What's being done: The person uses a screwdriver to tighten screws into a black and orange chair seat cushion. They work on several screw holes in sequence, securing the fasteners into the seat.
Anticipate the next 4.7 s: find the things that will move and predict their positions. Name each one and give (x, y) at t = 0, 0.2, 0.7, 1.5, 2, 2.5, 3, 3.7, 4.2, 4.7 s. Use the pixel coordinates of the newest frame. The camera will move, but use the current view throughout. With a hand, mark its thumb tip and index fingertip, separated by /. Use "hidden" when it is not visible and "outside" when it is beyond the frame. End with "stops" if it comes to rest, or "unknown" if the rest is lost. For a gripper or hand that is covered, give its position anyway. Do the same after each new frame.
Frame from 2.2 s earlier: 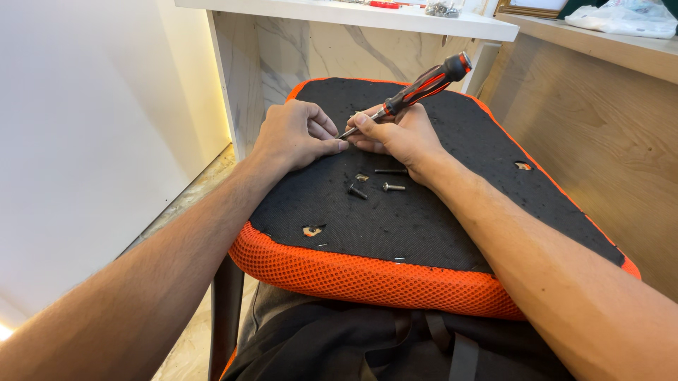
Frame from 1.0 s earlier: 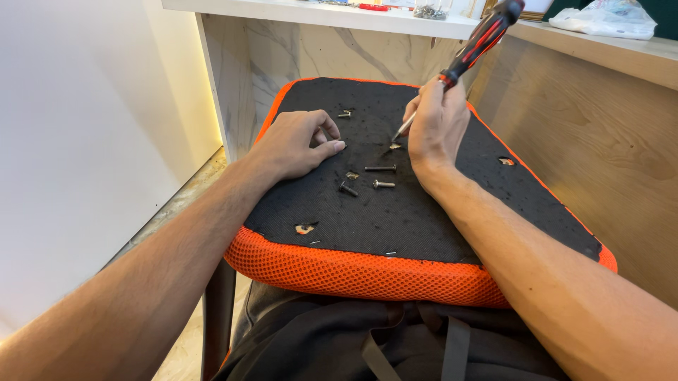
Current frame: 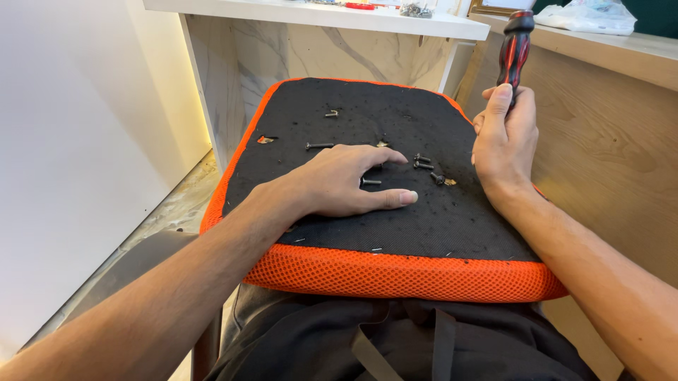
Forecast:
red and black screwdriver: (510, 85) (510, 87) (503, 93) (530, 114) (527, 119) (526, 122) stops
long black screw: (376, 166) (379, 167) (386, 171) (432, 169) (462, 168) (456, 164) (450, 160) hidden hidden hidden
left hand: (410, 200)/(399, 162) (406, 202)/(406, 174) (386, 179)/(394, 174) (385, 154)/(382, 152) (472, 149)/(466, 138) (463, 158)/(462, 147) (455, 173)/(455, 154) (447, 156)/(449, 131) (443, 175)/(464, 160) (471, 172)/(455, 169)
right hand: (506, 88)/(492, 102) (507, 88)/(490, 104) (510, 91)/(481, 108) (542, 106)/(509, 117) (537, 112)/(510, 118) stops

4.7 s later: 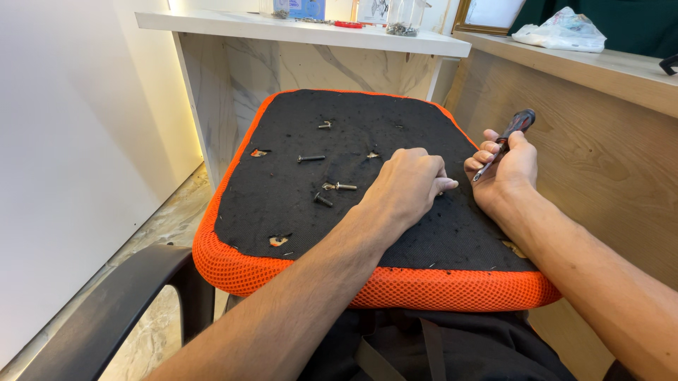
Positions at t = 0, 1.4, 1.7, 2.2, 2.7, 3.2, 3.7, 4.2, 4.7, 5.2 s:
red and black screwdriver: (506, 139) (500, 131) (476, 116) (483, 111) (476, 109) (472, 109) (471, 104) (478, 106) (471, 106) (487, 116)
left hand: (455, 184)/(440, 182) (450, 183)/(442, 175) (436, 164)/(435, 166) (426, 186)/(433, 169) (425, 189)/(432, 176) (427, 192)/(432, 175) (442, 191)/(434, 162) (434, 191)/(435, 159) (434, 191)/(434, 164) (440, 208)/(428, 185)
right hand: (518, 128)/(493, 134) (509, 128)/(483, 128) (485, 118)/(462, 113) (489, 114)/(468, 107) (482, 114)/(462, 107) (469, 114)/(462, 109) (480, 108)/(456, 113) (474, 103)/(459, 113) (474, 104)/(458, 115) (469, 105)/(461, 114)

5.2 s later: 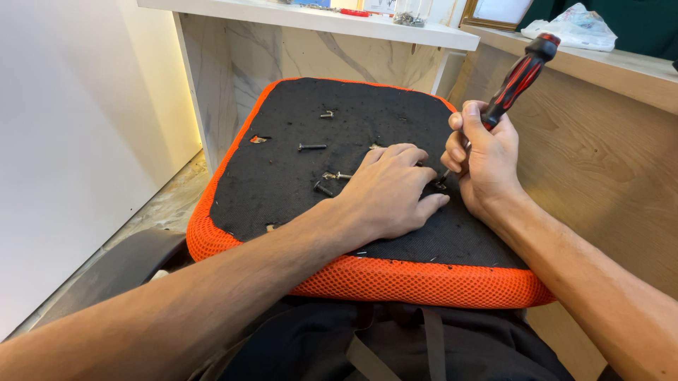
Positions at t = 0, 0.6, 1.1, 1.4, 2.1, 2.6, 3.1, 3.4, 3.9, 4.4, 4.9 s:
red and black screwdriver: (495, 111) (495, 109) (490, 105) (479, 98) (484, 102) (489, 113) (487, 103) (490, 93) (483, 104) (500, 106) (498, 99)
left hand: (443, 204)/(431, 180) (445, 218)/(431, 188) (446, 218)/(430, 187) (448, 219)/(431, 188) (428, 208)/(401, 164) (430, 207)/(404, 164) (429, 205)/(411, 175) (427, 195)/(410, 170) (424, 200)/(408, 172) (421, 203)/(406, 175) (418, 200)/(419, 178)
right hand: (476, 99)/(468, 108) (497, 96)/(471, 105) (496, 95)/(464, 102) (487, 98)/(463, 104) (497, 93)/(465, 100) (506, 96)/(471, 97) (488, 92)/(477, 92) (490, 86)/(481, 84) (483, 97)/(481, 97) (511, 97)/(500, 87) (500, 97)/(491, 85)

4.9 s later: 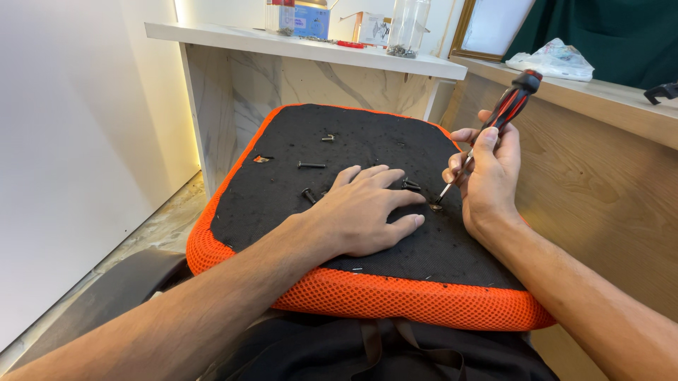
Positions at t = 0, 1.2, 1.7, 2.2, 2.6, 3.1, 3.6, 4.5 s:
red and black screwdriver: (490, 130) (486, 132) (449, 125) (452, 125) (458, 126) (455, 124) (461, 127) (476, 133)
right hand: (493, 128)/(484, 117) (486, 126)/(483, 116) (458, 117)/(437, 121) (459, 113)/(446, 123) (459, 117)/(445, 127) (464, 115)/(444, 124) (466, 118)/(445, 119) (498, 108)/(463, 114)

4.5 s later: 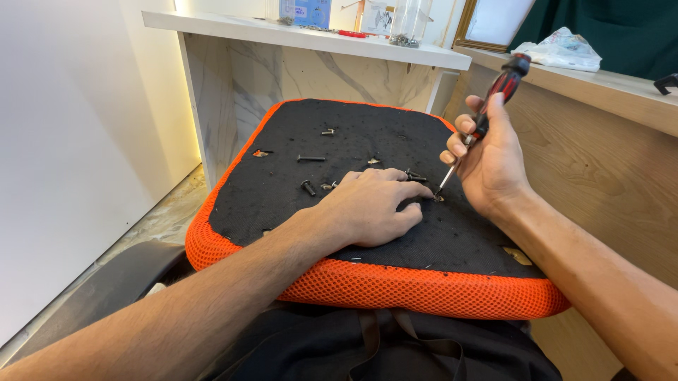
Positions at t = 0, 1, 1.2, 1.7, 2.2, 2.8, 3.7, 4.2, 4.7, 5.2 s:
red and black screwdriver: (483, 121) (455, 112) (447, 112) (463, 116) (470, 119) (462, 112) (467, 113) (465, 116) (468, 114) (472, 116)
left hand: (413, 209)/(425, 195) (415, 209)/(426, 193) (415, 210)/(426, 195) (416, 213)/(427, 196) (417, 207)/(403, 154) (413, 206)/(390, 178) stops
right hand: (507, 94)/(470, 101) (476, 88)/(435, 89) (466, 92)/(445, 102) (487, 94)/(452, 102) (493, 96)/(454, 95) (475, 96)/(457, 106) (482, 94)/(464, 105) (478, 97)/(464, 104) (488, 91)/(465, 106) (501, 94)/(461, 95)

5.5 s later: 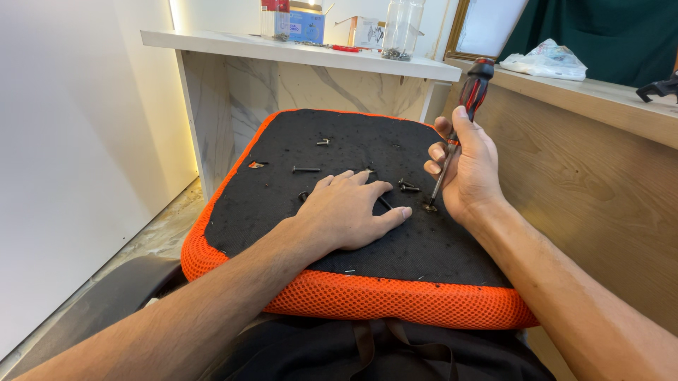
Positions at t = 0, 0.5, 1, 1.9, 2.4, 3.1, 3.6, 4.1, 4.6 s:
right hand: (468, 106)/(451, 119) (482, 113)/(447, 120) (483, 111)/(445, 114) (479, 109)/(439, 115) (500, 111)/(440, 117) (466, 116)/(447, 122) (480, 113)/(446, 117) (481, 109)/(442, 115) (470, 111)/(441, 115)

